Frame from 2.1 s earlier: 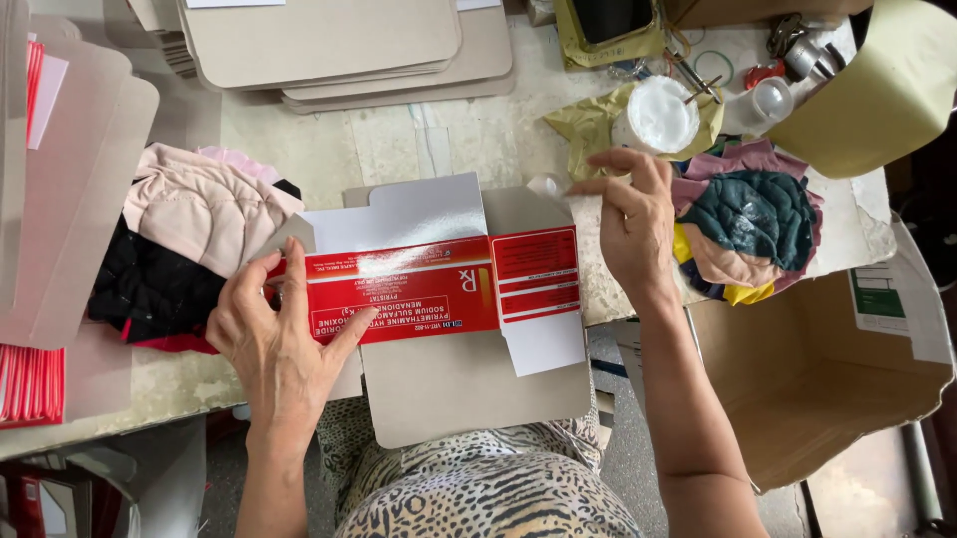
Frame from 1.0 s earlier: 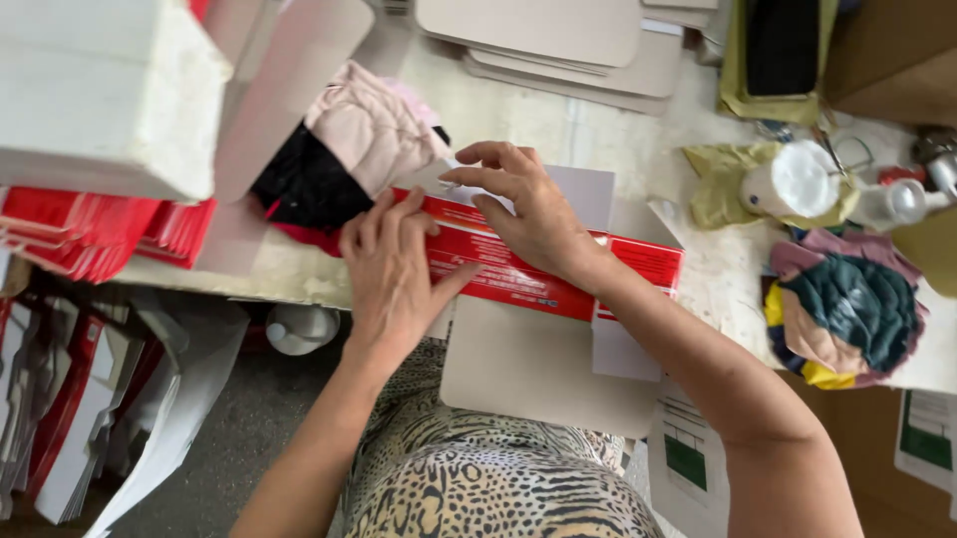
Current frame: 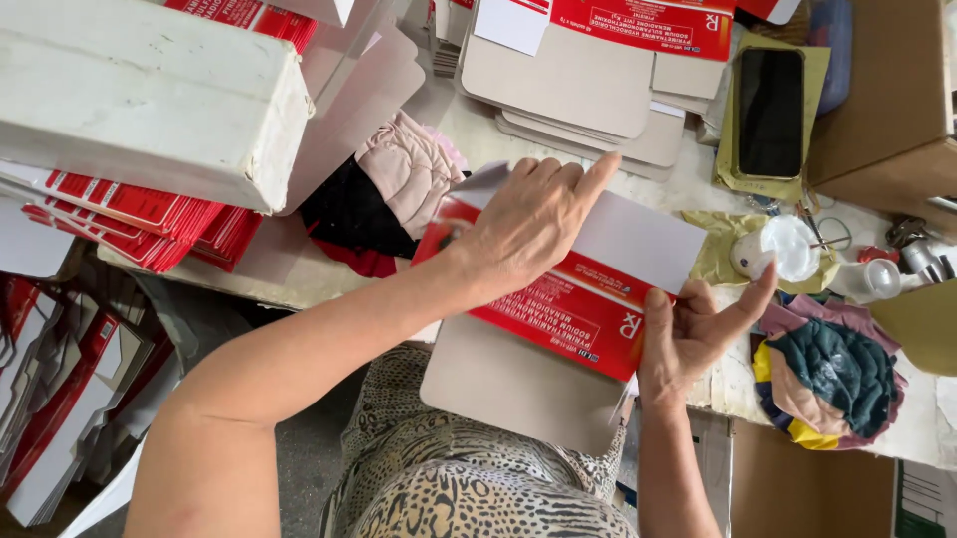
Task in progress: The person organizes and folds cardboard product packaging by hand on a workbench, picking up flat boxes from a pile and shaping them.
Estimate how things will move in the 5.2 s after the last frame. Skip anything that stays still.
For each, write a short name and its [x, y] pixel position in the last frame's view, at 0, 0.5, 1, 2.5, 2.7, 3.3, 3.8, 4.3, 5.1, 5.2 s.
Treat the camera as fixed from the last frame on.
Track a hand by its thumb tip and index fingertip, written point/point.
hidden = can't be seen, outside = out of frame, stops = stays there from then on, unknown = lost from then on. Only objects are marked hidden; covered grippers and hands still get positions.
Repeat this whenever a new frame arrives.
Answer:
red and white medicine carton: [546, 306] [534, 356] [571, 347] [529, 284] [549, 285] [615, 316] [618, 327] [605, 286] [532, 253] [520, 256]
red and white medicine carton: [613, 37] [613, 37] [613, 37] [613, 37] [613, 37] [613, 37] [613, 37] [613, 37] [613, 37] outside
left hand: [564, 211]/[603, 157] [601, 331]/[571, 309] [611, 355]/[578, 345] [436, 69]/[447, 38] [523, 257]/[533, 212] [578, 333]/[573, 315] [569, 318]/[558, 306] [490, 252]/[481, 249] [545, 265]/[552, 197] [543, 266]/[556, 205]
right hand: [647, 292]/[765, 266] [629, 351]/[655, 258] [607, 255]/[610, 162] [579, 310]/[644, 243] [598, 312]/[663, 245] [673, 245]/[721, 167] [670, 258]/[673, 192] [630, 251]/[638, 213] [525, 51]/outside [530, 40]/outside

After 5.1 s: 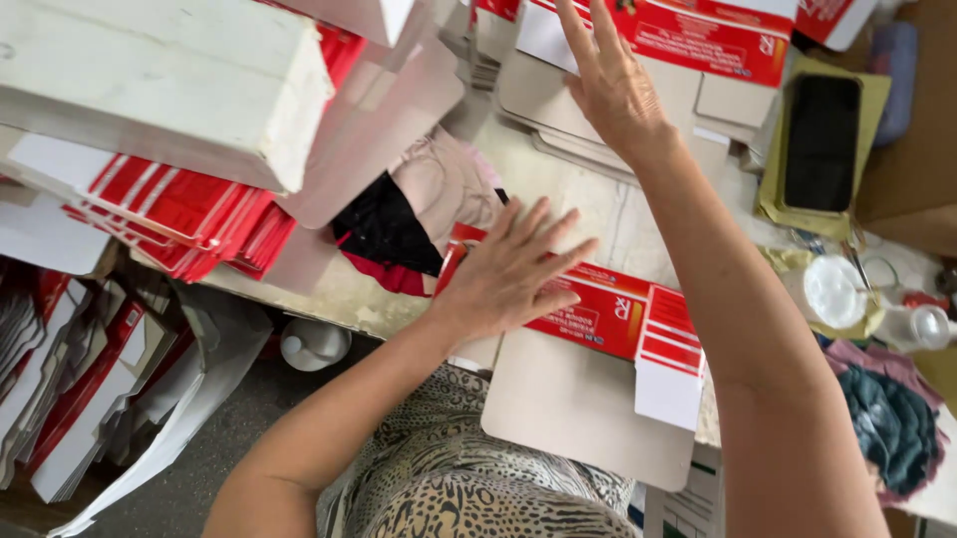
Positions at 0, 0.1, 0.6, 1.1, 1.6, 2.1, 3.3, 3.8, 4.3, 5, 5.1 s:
red and white medicine carton: [576, 329] [571, 330] [575, 375] [478, 254] stops
red and white medicine carton: [650, 52] [647, 53] [589, 201] [548, 297] [575, 324] [640, 350] [558, 332] [589, 336] [598, 347] [580, 334] [580, 338]
left hand: [576, 302]/[588, 232] [574, 303]/[592, 241] [530, 269]/[543, 252] [477, 254]/[497, 253] [484, 228]/[512, 230] [511, 251]/[503, 184] [487, 268]/[484, 217] [538, 327]/[498, 232] [534, 331]/[503, 246] [531, 329]/[499, 240] [530, 328]/[497, 238]
right hand: [567, 81]/outside [572, 68]/outside [542, 238]/[514, 176] [685, 282]/[774, 235] [839, 349]/[944, 311] [843, 391]/outside [656, 337]/[750, 279] [658, 324]/[774, 265] [845, 306]/[842, 261] [758, 299]/[745, 273] [748, 306]/[734, 286]

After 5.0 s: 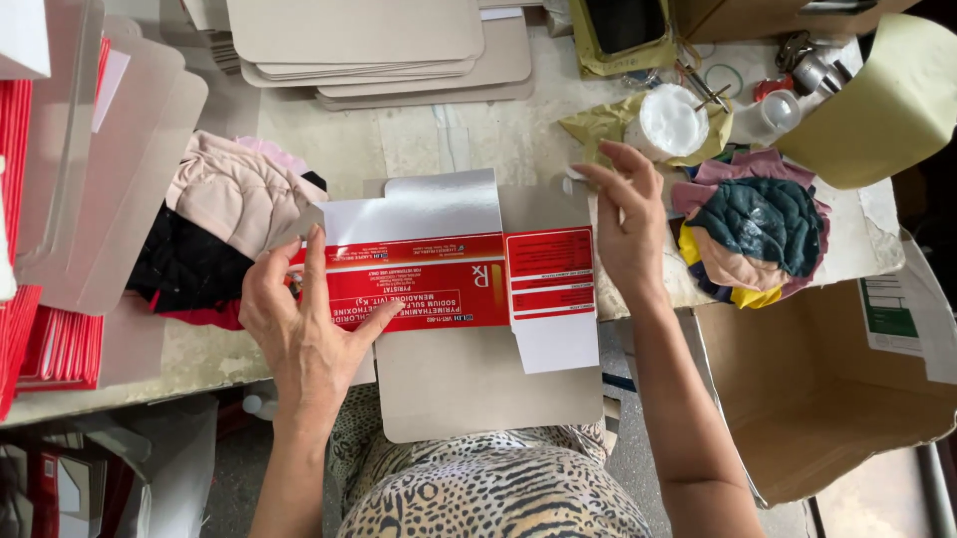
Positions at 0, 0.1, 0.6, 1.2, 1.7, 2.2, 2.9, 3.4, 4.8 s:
red and white medicine carton: [449, 299] [444, 305] [346, 348] [324, 349] [346, 376] [237, 410] [244, 414] [269, 411] [321, 354]
left hand: [402, 313]/[318, 240] [401, 313]/[315, 240] [397, 304]/[323, 270] [413, 250]/[423, 180] [469, 233]/[473, 199] [474, 328]/[451, 315] [473, 304]/[453, 307] [475, 304]/[448, 303] outside
right hand: [605, 196]/[581, 176] [599, 206]/[577, 192] [371, 221]/[322, 210] [546, 267]/[612, 208] [531, 315]/[555, 204] [462, 244]/[430, 125] [451, 240]/[372, 141] [482, 257]/[431, 120] [483, 213]/[482, 165]

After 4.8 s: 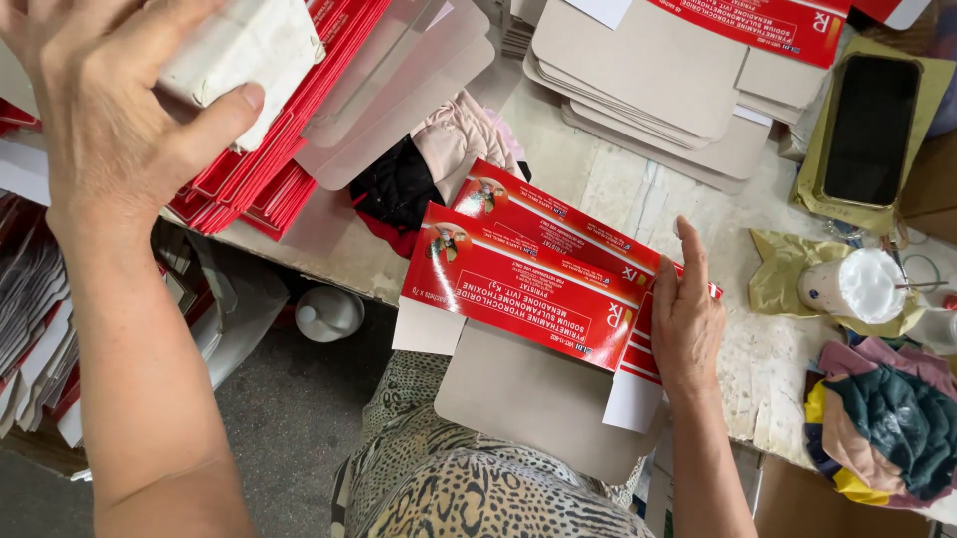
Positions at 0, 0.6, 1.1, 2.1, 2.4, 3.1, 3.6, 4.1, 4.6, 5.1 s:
red and white medicine carton: [538, 321] [588, 308] [598, 286] [586, 272] [546, 251] stops
red and white medicine carton: [680, 45] [680, 45] [680, 45] [687, 7] [597, 237] [727, 323] [673, 307] [624, 308] [668, 314] [652, 328]
white rectangular block weight: [217, 52] [241, 27] stops
left hand: [225, 95]/[196, 6] [538, 221]/[566, 147] [605, 226]/[605, 177] [600, 264]/[599, 196] [558, 270]/[562, 209] [546, 194]/[541, 137] [538, 205]/[566, 191] [489, 211]/[514, 187] [573, 304]/[532, 200] [569, 306]/[537, 207]
right hand: [665, 263]/[688, 222] [713, 247]/[754, 202] [686, 231]/[734, 179] [617, 30]/outside [610, 267]/[660, 169] [923, 387]/outside [852, 370]/[908, 310] [673, 306]/[809, 272] [706, 296]/[852, 254] [876, 319]/[868, 275]

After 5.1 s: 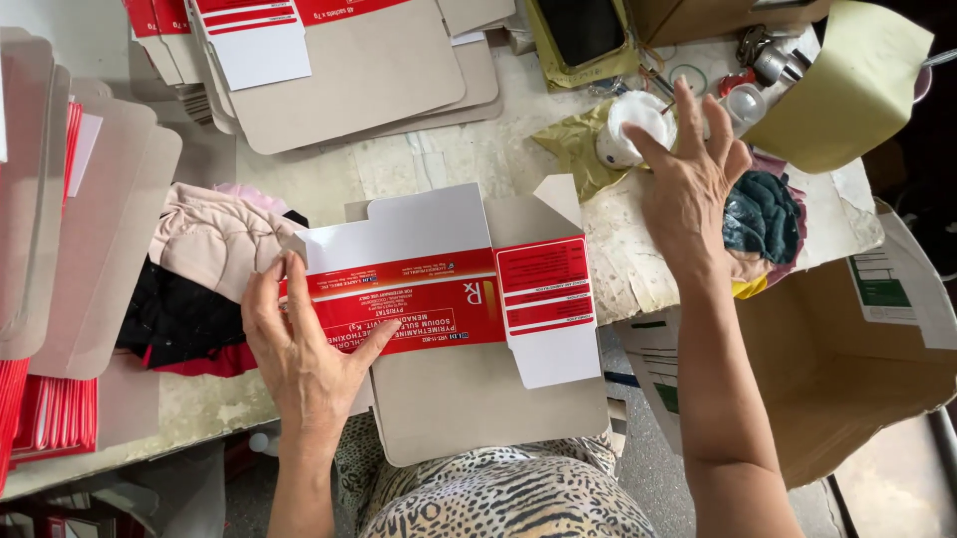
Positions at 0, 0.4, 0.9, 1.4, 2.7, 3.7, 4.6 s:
red and white medicine carton: [449, 318] [454, 318] [439, 317] [426, 331] [393, 337] [412, 357] [393, 323]
red and white medicine carton: [344, 63] [344, 63] [344, 63] [344, 63] [344, 63] [344, 63] [309, 25]
left hand: [400, 322]/[292, 262] [400, 328]/[298, 266] [393, 320]/[285, 269] [389, 319]/[310, 302] [413, 322]/[388, 311] [413, 306]/[395, 303] [410, 299]/[345, 216]
right hand: [672, 161]/[641, 128] [596, 191]/[578, 167] [586, 207]/[571, 199] [346, 246]/[291, 237] [491, 318]/[459, 215] [517, 215]/[502, 117] [317, 79]/outside

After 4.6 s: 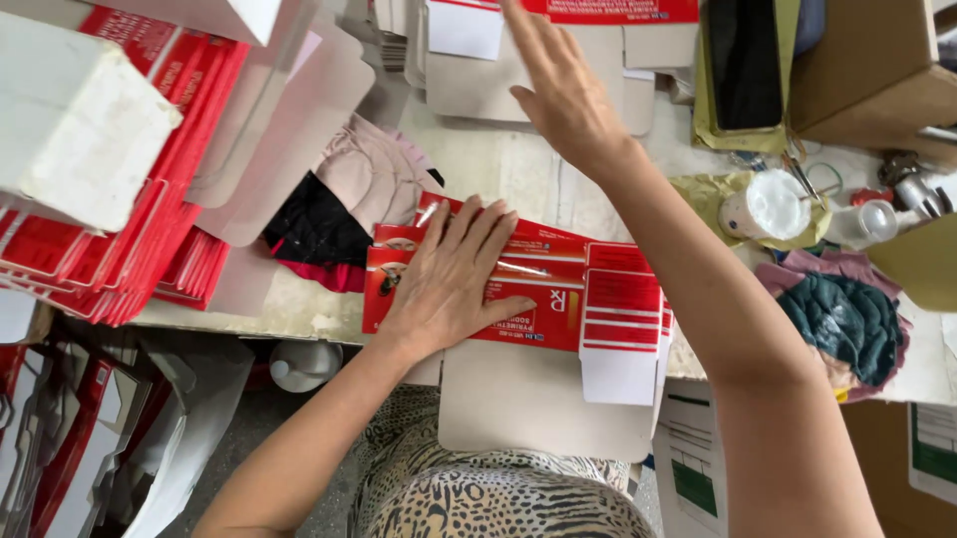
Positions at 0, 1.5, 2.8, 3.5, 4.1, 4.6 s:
red and white medicine carton: [516, 321] [418, 304] hidden hidden hidden hidden
red and white medicine carton: [546, 45] [633, 292] [539, 302] [555, 316] [562, 314] [546, 313]
left hand: [532, 305]/[501, 212] [453, 222]/[435, 158] [417, 256]/[393, 183] [482, 322]/[427, 240] [484, 319]/[429, 238] [484, 309]/[423, 249]
right hand: [512, 88]/outside [822, 286]/[930, 235] [600, 281]/[698, 223] [776, 237]/[780, 195] [719, 253]/[693, 228] [727, 248]/[712, 249]

